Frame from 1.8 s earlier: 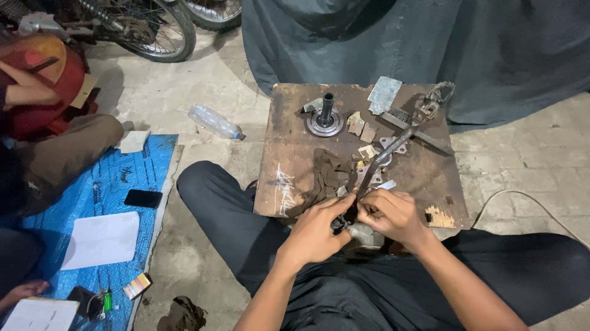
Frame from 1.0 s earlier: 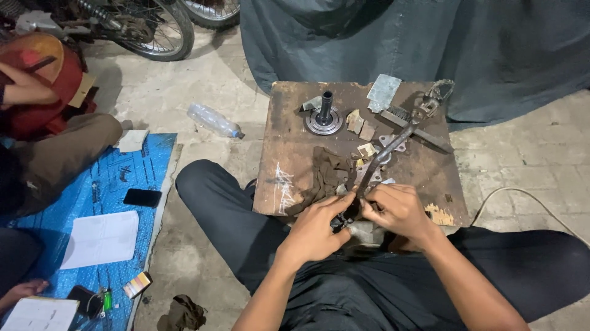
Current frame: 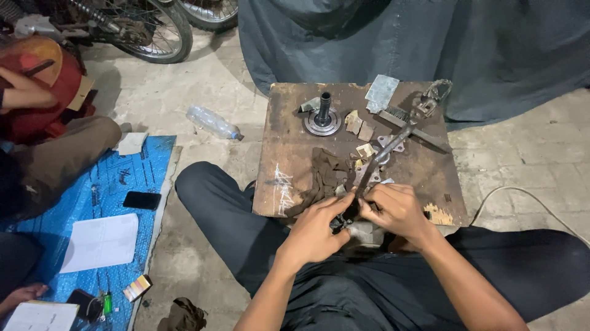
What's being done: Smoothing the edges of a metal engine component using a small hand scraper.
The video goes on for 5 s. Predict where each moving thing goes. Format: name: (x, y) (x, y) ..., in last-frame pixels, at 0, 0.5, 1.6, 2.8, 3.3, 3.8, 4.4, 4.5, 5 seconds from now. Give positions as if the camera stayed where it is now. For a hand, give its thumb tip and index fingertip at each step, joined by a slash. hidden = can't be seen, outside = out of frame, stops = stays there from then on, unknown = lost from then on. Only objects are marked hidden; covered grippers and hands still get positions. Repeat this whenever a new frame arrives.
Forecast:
small hand scraper piece: (361, 200) (358, 203) (361, 199) (364, 199) (374, 201) (358, 206) (361, 206) (360, 205) (355, 207)
right hand: (361, 196)/(369, 203) (355, 198)/(367, 209) (361, 195)/(368, 205) (361, 194)/(369, 202) (373, 197)/(380, 205) (354, 201)/(366, 210) (365, 194)/(372, 210) (364, 192)/(371, 209) (356, 197)/(365, 212)

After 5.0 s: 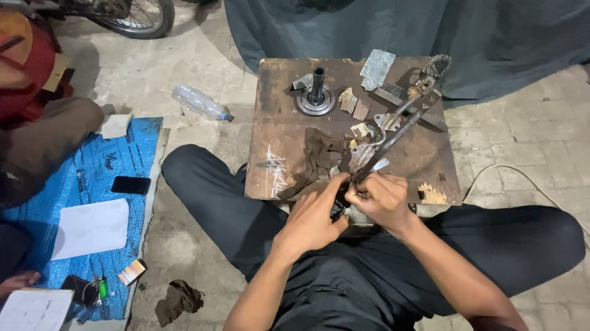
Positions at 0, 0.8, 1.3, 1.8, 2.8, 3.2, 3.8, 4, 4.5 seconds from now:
small hand scraper piece: (351, 188) (351, 188) (353, 188) (357, 181) (356, 183) (361, 180) (354, 186) (356, 182) (352, 187)
right hand: (353, 178)/(362, 193) (355, 178)/(362, 192) (354, 179)/(363, 192) (363, 171)/(367, 186) (363, 172)/(366, 189) (365, 173)/(369, 189) (359, 173)/(366, 186) (359, 174)/(367, 184) (355, 180)/(363, 186)

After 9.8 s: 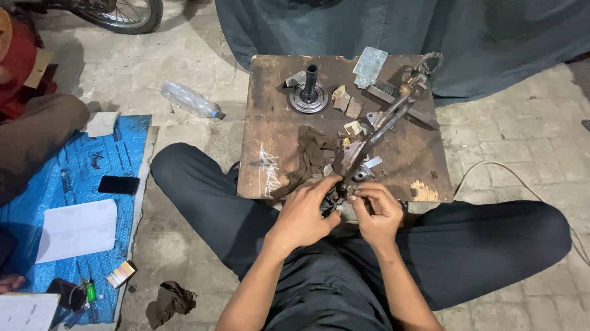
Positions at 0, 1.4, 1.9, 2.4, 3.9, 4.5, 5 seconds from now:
right hand: (354, 192)/(354, 194) (353, 192)/(350, 192) (352, 192)/(349, 189) (352, 191)/(347, 189) stops

